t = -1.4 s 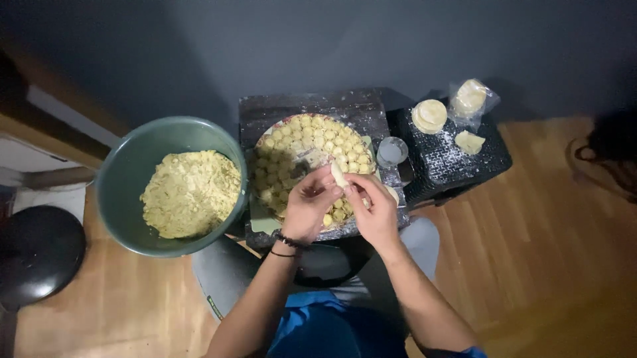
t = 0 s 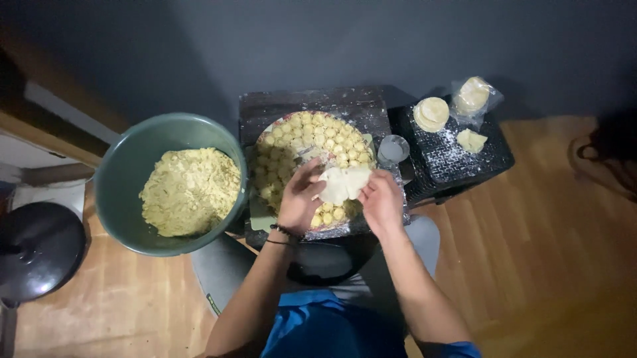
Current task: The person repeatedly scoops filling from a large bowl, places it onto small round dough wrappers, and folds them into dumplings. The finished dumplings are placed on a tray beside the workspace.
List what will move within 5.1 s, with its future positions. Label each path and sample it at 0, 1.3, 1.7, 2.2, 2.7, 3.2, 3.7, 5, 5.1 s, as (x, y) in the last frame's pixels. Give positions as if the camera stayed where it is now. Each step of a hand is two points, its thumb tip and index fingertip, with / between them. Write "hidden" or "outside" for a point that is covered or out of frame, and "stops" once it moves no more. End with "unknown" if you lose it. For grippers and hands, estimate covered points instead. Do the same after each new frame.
round dough wrapper: (344, 184) (343, 188) (299, 170) (213, 184) (130, 198) (133, 197) (134, 195) (150, 192) (155, 180)
left hand: (327, 180)/(317, 159) (333, 167)/(353, 168) (291, 158)/(307, 157) (144, 179)/(153, 175) (88, 190)/(121, 185) (101, 196)/(124, 181) (102, 192)/(127, 176) (125, 176)/(145, 165) (138, 166)/(157, 157)
right hand: (371, 175)/(371, 172) (363, 164)/(364, 147) (287, 208)/(289, 174) (198, 201)/(193, 188) (190, 214)/(190, 197) (177, 201)/(173, 192) (186, 178)/(185, 178) (210, 133)/(221, 164) (229, 122)/(244, 157)

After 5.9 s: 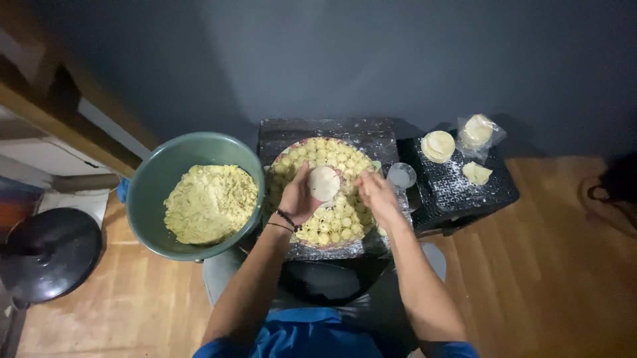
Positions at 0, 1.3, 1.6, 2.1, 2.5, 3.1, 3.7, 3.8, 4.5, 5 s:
round dough wrapper: (323, 183) (309, 181) (308, 180) (323, 195) (321, 191) (313, 188) (310, 190) (311, 193) (300, 178) (307, 183)
left hand: (307, 162)/(331, 166) (315, 172)/(312, 167) (301, 170)/(304, 163) (316, 180)/(324, 178) (307, 168)/(330, 172) (300, 172)/(317, 172) (303, 175)/(313, 175) (313, 186)/(312, 187) (281, 168)/(294, 167) (302, 170)/(307, 168)
right hand: (363, 174)/(356, 184) (348, 192)/(340, 183) (351, 181)/(348, 180) (349, 188)/(347, 189) (353, 187)/(355, 178) (345, 189)/(347, 184) (356, 191)/(356, 192) (362, 183)/(360, 183) (355, 184)/(348, 182) (350, 202)/(342, 194)

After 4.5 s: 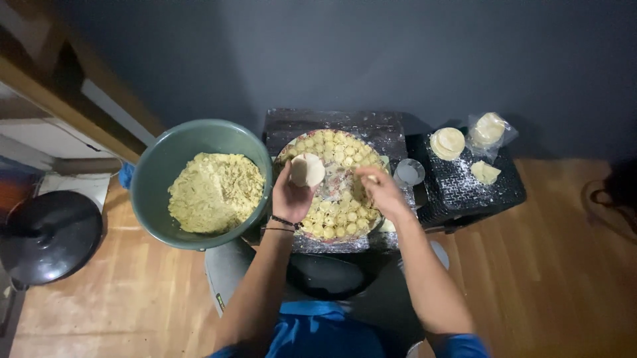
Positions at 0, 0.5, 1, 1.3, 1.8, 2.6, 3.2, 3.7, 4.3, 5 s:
round dough wrapper: (308, 170) (314, 175) (326, 179) (330, 174) (334, 179) (333, 190) stops
small lump of yellow filling: hidden (358, 190) (346, 179) (340, 181) hidden hidden hidden hidden hidden hidden
left hand: (289, 158)/(301, 158) (310, 161)/(314, 159) (328, 185)/(330, 169) (336, 168)/(342, 166) (343, 175)/(342, 165) (339, 180)/(341, 172) (324, 176)/(333, 170) (344, 189)/(340, 174) (341, 185)/(336, 174) (344, 189)/(343, 177)
right hand: (363, 178)/(356, 176) (357, 196)/(349, 188) (339, 185)/(341, 169) (335, 187)/(340, 171) (351, 178)/(355, 168) (343, 185)/(343, 176) (339, 185)/(343, 181) (345, 188)/(342, 180) (342, 188)/(340, 180) (347, 190)/(345, 183)

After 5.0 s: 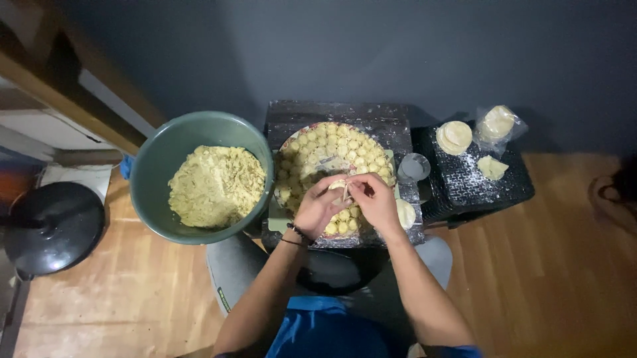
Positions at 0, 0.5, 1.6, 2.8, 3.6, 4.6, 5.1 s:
round dough wrapper: (338, 186) (334, 181) (340, 179) (346, 189) (343, 193) (337, 211) hidden
left hand: (348, 187)/(347, 174) (344, 180)/(340, 169) (351, 184)/(344, 168) (374, 196)/(368, 178) (360, 181)/(355, 182) (354, 211)/(346, 207) (310, 188)/(311, 186)
right hand: (350, 188)/(349, 180) (352, 193)/(352, 180) (353, 192)/(355, 178) (363, 191)/(356, 185) (345, 190)/(348, 169) (341, 206)/(345, 190) (357, 186)/(356, 180)

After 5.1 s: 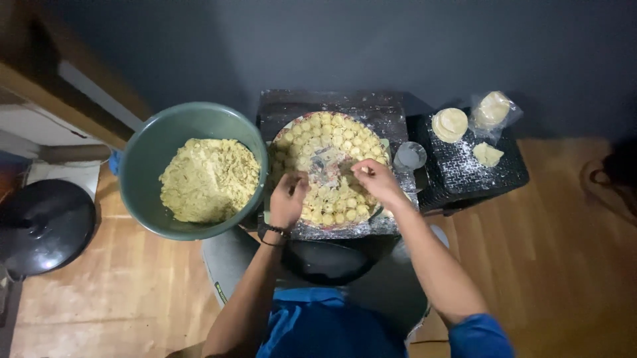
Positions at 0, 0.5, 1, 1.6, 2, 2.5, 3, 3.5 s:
round dough wrapper: (401, 200) (401, 200) (401, 200) (401, 200) (401, 200) (404, 203) (408, 197) (418, 200)
left hand: (305, 177)/(306, 175) (305, 188)/(309, 187) (310, 189)/(313, 188) (309, 161)/(323, 159) (386, 207)/(390, 202) (396, 234)/(396, 231) (389, 226)/(385, 228) (409, 190)/(407, 193)
right hand: (352, 173)/(352, 168) (338, 187)/(332, 187) (343, 186)/(336, 185) (341, 199)/(334, 191) (409, 194)/(412, 191) (402, 200)/(404, 202) (405, 199)/(408, 199) (416, 194)/(416, 190)

